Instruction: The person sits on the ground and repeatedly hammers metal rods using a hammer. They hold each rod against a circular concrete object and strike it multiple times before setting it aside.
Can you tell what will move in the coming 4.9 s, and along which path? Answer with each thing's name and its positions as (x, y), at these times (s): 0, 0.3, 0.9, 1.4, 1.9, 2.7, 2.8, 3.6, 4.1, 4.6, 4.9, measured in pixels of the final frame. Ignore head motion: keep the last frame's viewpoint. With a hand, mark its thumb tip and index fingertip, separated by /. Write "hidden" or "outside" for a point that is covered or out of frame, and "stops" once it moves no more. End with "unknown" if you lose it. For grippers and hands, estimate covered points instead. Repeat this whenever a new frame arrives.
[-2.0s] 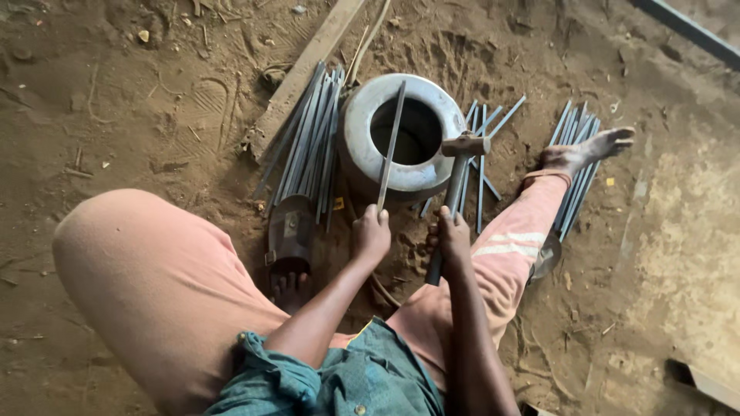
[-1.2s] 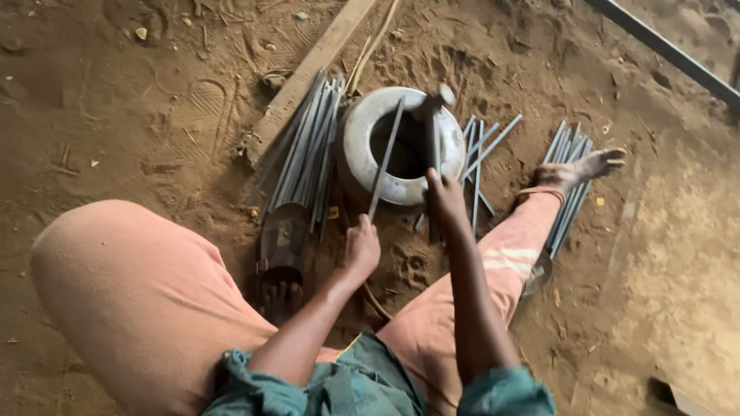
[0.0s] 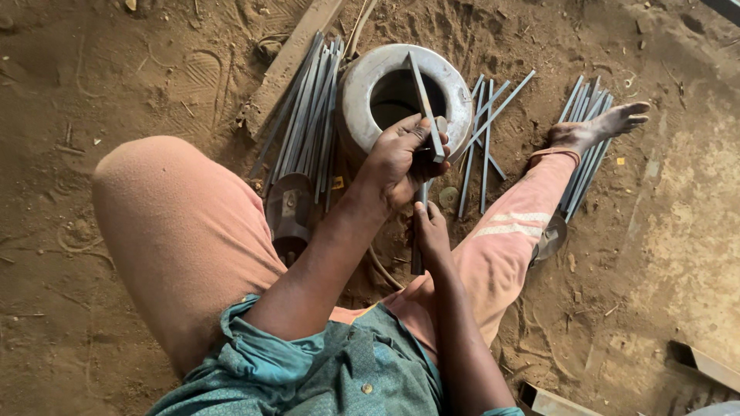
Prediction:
metal hammer: (422, 194) (431, 186) (449, 161) (441, 133) (434, 151) (429, 183) (426, 182) (421, 187) (421, 187) (420, 187) (453, 169)
thin metal rod: (425, 107) (465, 112) (480, 160) stops
thin metal rod: hidden hidden hidden (317, 64) (324, 68) (425, 106) (426, 101) (432, 99) (430, 102) (424, 99) (399, 78)
left hand: (422, 120)/(437, 126) (492, 126)/(498, 125) (346, 124)/(341, 123) (298, 98)/(292, 97) (304, 112)/(300, 110) (420, 125)/(429, 133) (422, 116)/(438, 122) (430, 103)/(441, 118) (425, 112)/(439, 120) (418, 117)/(432, 124) (378, 143)/(371, 144)
right hand: (418, 205)/(413, 212) (425, 201)/(421, 205) (446, 194)/(441, 200) (436, 163)/(432, 169) (431, 183)/(426, 187) (422, 205)/(416, 209) (419, 204)/(414, 209) (414, 201)/(409, 209) (414, 201)/(409, 208) (414, 201)/(408, 207) (436, 201)/(430, 203)

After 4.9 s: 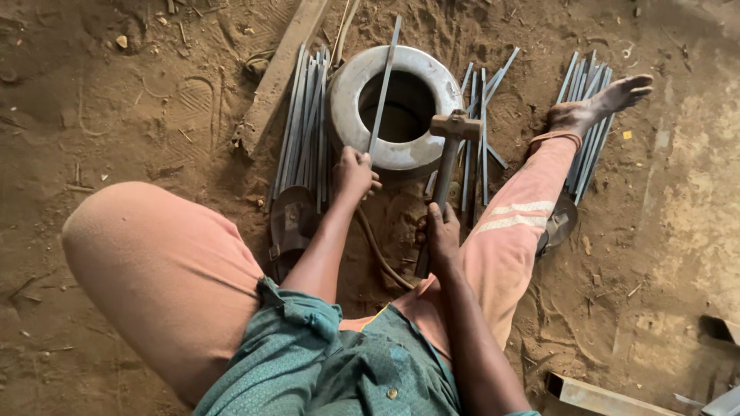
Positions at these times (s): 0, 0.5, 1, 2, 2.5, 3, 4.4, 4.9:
metal hammer: (444, 173) (444, 174) (444, 168) (513, 171) (461, 178) (449, 169) (409, 60) (451, 159)
thin metal rod: (384, 90) (385, 101) (385, 101) (364, 110) (392, 125) (380, 122) (349, 128) (361, 127)
left hand: (369, 155)/(364, 157) outside unknown
right hand: (430, 206)/(426, 208) (437, 199)/(427, 203) (438, 195)/(427, 198) (495, 191)/(480, 189) (453, 205)/(443, 207) (443, 194)/(439, 201) (417, 99)/(420, 109) (448, 187)/(448, 199)

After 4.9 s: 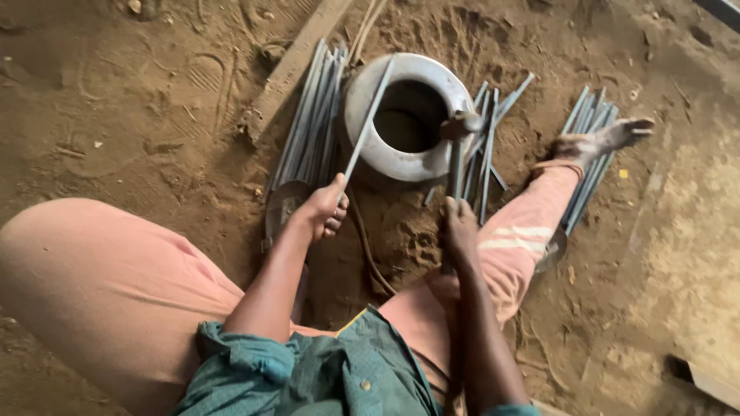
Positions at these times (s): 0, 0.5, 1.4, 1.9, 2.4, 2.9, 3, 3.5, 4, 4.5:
metal hammer: (456, 171) (524, 111) (452, 175) (442, 190) (506, 107) (484, 70) (498, 94) (449, 190) (441, 194) (441, 192)
thin metal rod: (367, 125) (361, 118) (383, 123) (392, 134) (382, 126) (376, 120) (378, 123) (414, 139) (419, 138) (425, 137)
left hand: (340, 175)/(341, 205) (323, 172)/(313, 194) (360, 180)/(370, 187) (379, 180)/(392, 183) (353, 192)/(348, 187) (352, 187)/(348, 183) (358, 183)/(355, 181) (409, 157)/(427, 153) (410, 148)/(432, 143) (412, 148)/(437, 146)
right hand: (449, 199)/(447, 210) (491, 160)/(478, 166) (446, 200)/(441, 212) (432, 220)/(431, 231) (476, 157)/(466, 165) (469, 112)/(461, 131) (484, 127)/(471, 146) (436, 220)/(434, 231) (429, 224)/(428, 232) (428, 224)/(428, 231)

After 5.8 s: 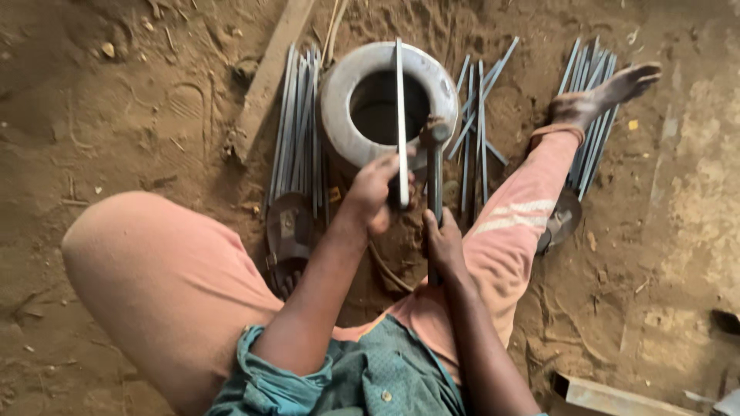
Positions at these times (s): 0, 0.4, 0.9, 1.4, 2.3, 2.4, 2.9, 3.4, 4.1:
metal hammer: (435, 179) (439, 180) (451, 188) (479, 194) (460, 173) (467, 150) (454, 84) (443, 104) (474, 107)
thin metal rod: (401, 121) (386, 112) (383, 111) (377, 122) (384, 128) (382, 124) (381, 109) (387, 111) (392, 112)
left hand: (395, 156)/(411, 156) (378, 181)/(374, 188) (343, 102)/(353, 82) (398, 29)/(412, 18) (358, 201)/(356, 200) (357, 193)/(356, 201) (355, 178)/(352, 193) (360, 180)/(357, 193) (368, 171)/(368, 185)
right hand: (427, 211)/(429, 220) (431, 210)/(431, 219) (445, 215)/(436, 224) (466, 222)/(454, 228) (450, 207)/(444, 217) (455, 189)/(449, 198) (448, 119)/(443, 135) (449, 131)/(448, 146) (460, 156)/(456, 172)

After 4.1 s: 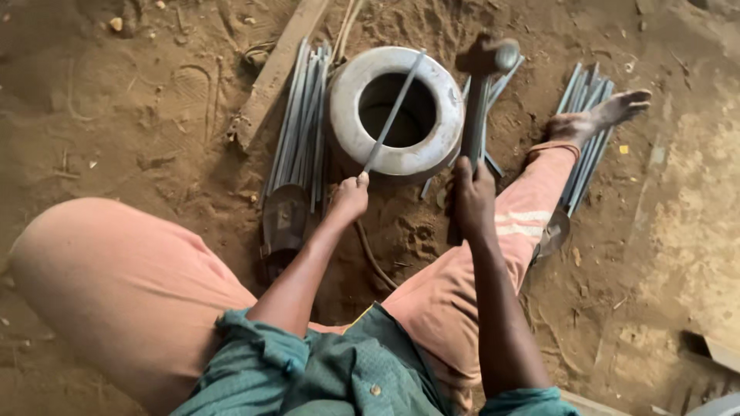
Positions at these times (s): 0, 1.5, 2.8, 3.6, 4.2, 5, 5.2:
metal hammer: (475, 116) (433, 205) (432, 104) (438, 180) (437, 179) (440, 175) (459, 183)
thin metal rod: (394, 113) (429, 113) (391, 132) (407, 132) (409, 132) (388, 125) (378, 116)
left hand: (366, 168)/(364, 183) (423, 131)/(445, 132) (366, 193)/(366, 207) (394, 152)/(423, 163) (396, 147)/(422, 167) (377, 162)/(393, 177) (393, 180)/(394, 201)
right hand: (458, 162)/(452, 176) (424, 213)/(422, 223) (444, 119)/(441, 136) (432, 206)/(427, 216) (429, 205)/(424, 217) (433, 202)/(427, 216) (450, 208)/(438, 222)

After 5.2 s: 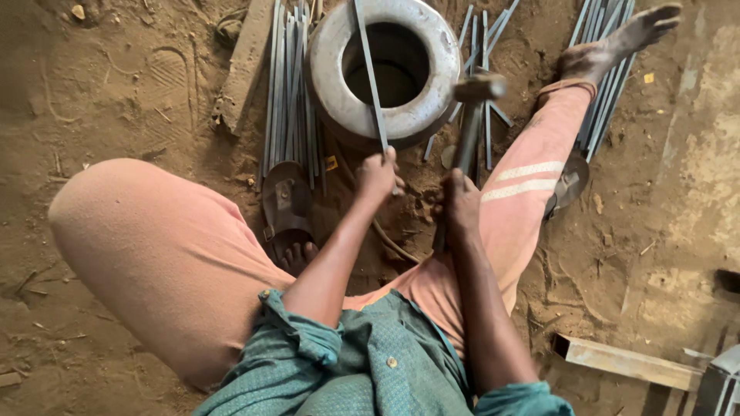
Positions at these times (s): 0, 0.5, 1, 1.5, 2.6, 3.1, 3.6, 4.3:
metal hammer: (467, 139) (571, 155) (515, 132) (455, 131) (477, 17) (450, 117) (450, 120) (464, 99)
thin metal rod: (371, 75) (388, 99) (371, 71) (387, 91) (382, 84) (381, 101) (383, 87) (372, 85)
left hand: (396, 143)/(399, 167) (353, 1)/outside (272, 77)/(277, 71) (365, 187)/(358, 185) (377, 146)/(380, 170) (375, 136)/(396, 140) (380, 154)/(380, 167) (376, 141)/(377, 155)
right hand: (459, 167)/(448, 183) (549, 182)/(518, 183) (500, 162)/(477, 172) (450, 162)/(440, 177) (455, 55)/(453, 78) (441, 156)/(441, 165) (440, 152)/(438, 168) (450, 138)/(447, 152)

